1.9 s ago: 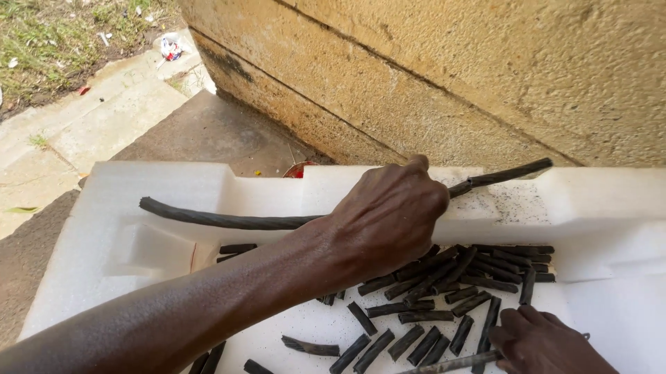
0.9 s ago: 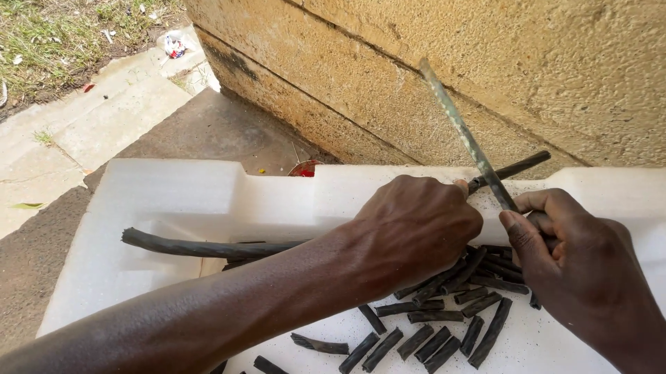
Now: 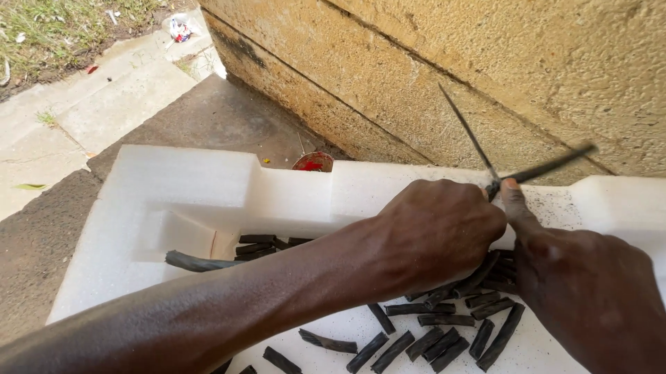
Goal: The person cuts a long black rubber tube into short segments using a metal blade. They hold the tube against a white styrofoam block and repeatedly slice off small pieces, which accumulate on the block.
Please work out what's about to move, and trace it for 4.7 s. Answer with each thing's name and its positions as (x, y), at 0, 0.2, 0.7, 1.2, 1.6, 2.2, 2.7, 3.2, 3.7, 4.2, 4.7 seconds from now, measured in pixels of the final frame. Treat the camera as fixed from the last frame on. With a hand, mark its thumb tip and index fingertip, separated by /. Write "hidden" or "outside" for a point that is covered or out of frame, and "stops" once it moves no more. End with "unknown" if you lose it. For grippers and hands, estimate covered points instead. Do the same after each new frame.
long black rubber tube: (359, 244) (359, 244) (361, 249) (383, 261) (397, 289) (394, 294) (406, 289) (398, 284) (385, 245) (362, 256) (363, 271)
metal hacksaw blade: (497, 182) (533, 224) (514, 202) (506, 189) (497, 180) (539, 245) (524, 228) (642, 261) (453, 353) stops
left hand: (478, 228)/(472, 237) (473, 210)/(463, 228) (477, 229)/(471, 236) (465, 205)/(468, 223) (477, 213)/(468, 214) (471, 211)/(467, 220) (471, 211)/(460, 218) (485, 211)/(468, 217) (492, 219)/(520, 204) (494, 229)/(515, 218) (497, 245)/(527, 238)
right hand: (526, 250)/(506, 182) (553, 296)/(566, 262) (541, 256)/(524, 194) (526, 228)/(512, 177) (525, 231)/(501, 176) (588, 315)/(554, 246) (555, 290)/(533, 230) (650, 323)/(642, 286) (613, 329)/(594, 295) (517, 225)/(512, 224) (509, 224)/(526, 263)

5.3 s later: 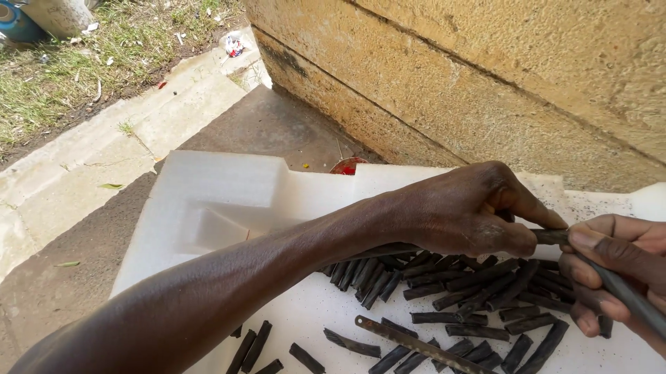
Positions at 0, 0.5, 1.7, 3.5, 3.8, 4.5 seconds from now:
long black rubber tube: (385, 250) (389, 238) (396, 315) hidden hidden (460, 326)
short black rubber tube segment: (630, 296) (644, 323) hidden hidden hidden hidden
left hand: (533, 243)/(572, 237) (526, 238)/(572, 231) outside/(560, 329) unknown
right hand: (579, 229)/(567, 249) (587, 247)/(560, 245) outside unknown

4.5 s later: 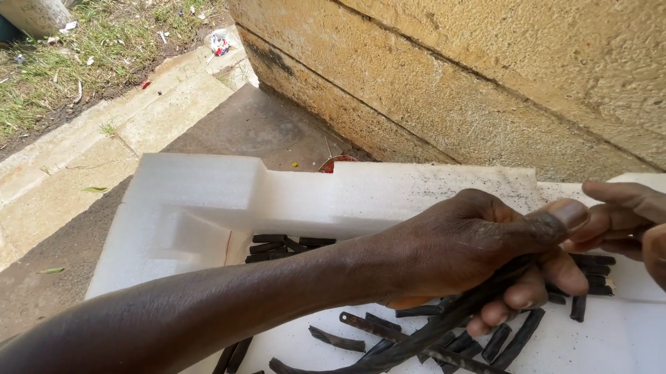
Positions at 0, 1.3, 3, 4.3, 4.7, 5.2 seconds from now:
long black rubber tube: (442, 325) (448, 201) (473, 196) (463, 197) stops
metal hacksaw blade: (447, 356) (447, 356) hidden (623, 279) (601, 267) (600, 265)
left hand: (576, 213)/(582, 296) (479, 214)/(465, 210) (538, 203)/(521, 195) (508, 204)/(514, 206) (516, 204)/(526, 191) (516, 209)/(528, 195)
right hand: (636, 242)/(587, 187) outside/(652, 183) outside (603, 237)/(596, 183) (579, 241)/(575, 188) (578, 235)/(572, 191)

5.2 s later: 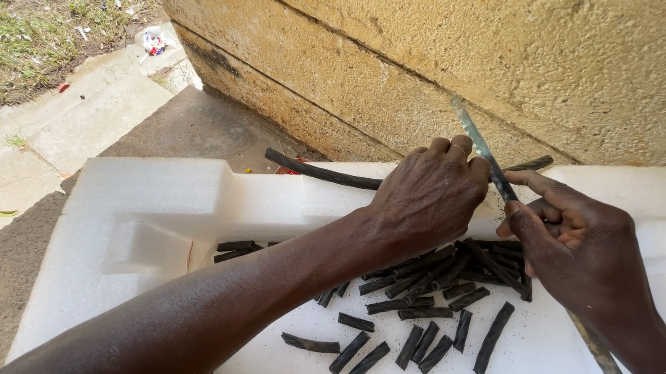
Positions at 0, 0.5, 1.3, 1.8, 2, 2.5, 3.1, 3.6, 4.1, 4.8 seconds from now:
long black rubber tube: (408, 185) (408, 185) (402, 184) (395, 181) (397, 183) (390, 181) (392, 183) (396, 183) (397, 186) (399, 189)
metal hacksaw blade: (531, 234) (530, 237) (537, 246) (532, 244) (537, 250) (539, 245) (546, 243) (550, 238) (553, 255) (552, 256)
left hand: (460, 192)/(468, 178) (455, 194)/(467, 173) (455, 182)/(465, 175) (452, 180)/(460, 173) (451, 182)/(461, 173) (452, 179)/(453, 178) (464, 182)/(458, 187) (475, 187)/(466, 186) (453, 184)/(458, 187) (455, 184)/(458, 188)
right hand: (512, 210)/(504, 172) (506, 204)/(498, 171) (505, 212)/(494, 167) (509, 216)/(499, 175) (514, 222)/(506, 180) (505, 211)/(487, 171) (491, 193)/(470, 161) (520, 220)/(500, 178) (550, 261)/(529, 216) (548, 258)/(530, 214)

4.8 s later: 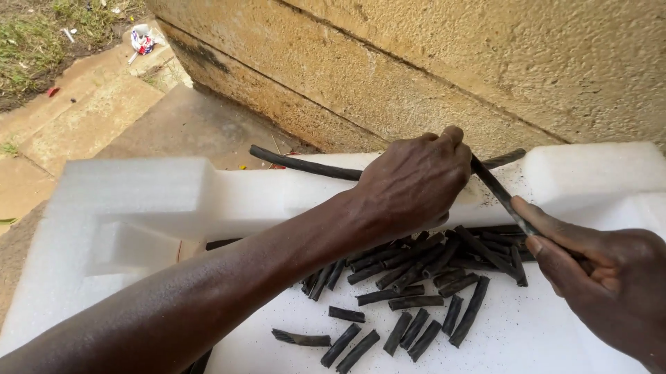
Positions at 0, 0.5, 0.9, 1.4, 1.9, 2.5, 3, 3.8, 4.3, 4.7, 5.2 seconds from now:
long black rubber tube: (387, 177) (386, 174) (382, 163) (378, 161) (370, 147) (379, 169) (382, 168) (371, 163) (381, 172) stops
metal hacksaw blade: (541, 239) (529, 236) (528, 231) (520, 228) (529, 227) (535, 234) (527, 239) (528, 228) (540, 249) (536, 250) (531, 263)
left hand: (443, 170)/(447, 174) (442, 173)/(452, 159) (468, 160)/(460, 160) (445, 182)/(451, 169) (449, 161)/(451, 173) (438, 174)/(448, 165) (441, 173)/(439, 173) (444, 172)/(449, 162) (451, 187)/(461, 176) (437, 170)/(452, 166) (445, 172)/(450, 170)
right hand: (537, 241)/(519, 197) (494, 203)/(480, 159) (498, 204)/(491, 156) (494, 203)/(484, 157) (497, 198)/(487, 153) (510, 217)/(490, 168) (513, 228)/(499, 184) (486, 191)/(468, 147) (504, 218)/(486, 171) (529, 261)/(513, 213) (520, 255)/(506, 209)

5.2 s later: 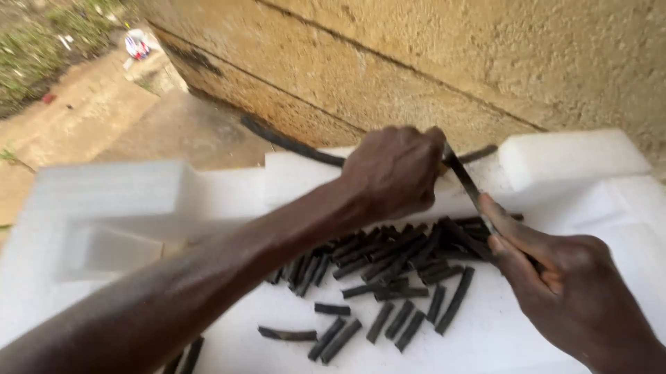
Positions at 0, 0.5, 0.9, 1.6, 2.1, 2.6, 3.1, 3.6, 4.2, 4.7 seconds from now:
long black rubber tube: (364, 165) (360, 162) (366, 161) (366, 163) (369, 164) (367, 165) (362, 162) (370, 182) (357, 134) (365, 143)
metal hacksaw blade: (510, 255) (506, 249) (524, 245) (512, 253) (580, 246) (510, 236) (514, 232) (522, 237) (535, 218) (506, 221)
left hand: (426, 166)/(431, 165) (430, 157)/(428, 158) (429, 164)/(433, 165) (420, 167)/(431, 160) (432, 168)/(427, 163) (422, 184)/(434, 155) (416, 172)/(425, 170) (463, 203)/(445, 206) (418, 138)/(423, 144) (420, 163)/(434, 141)
right hand: (499, 247)/(484, 201) (495, 243)/(475, 195) (482, 209)/(463, 162) (508, 263)/(496, 213) (575, 255)/(568, 191) (490, 220)/(476, 164) (475, 187)/(453, 145) (480, 189)/(454, 143) (520, 206)/(533, 154) (483, 197)/(474, 148)

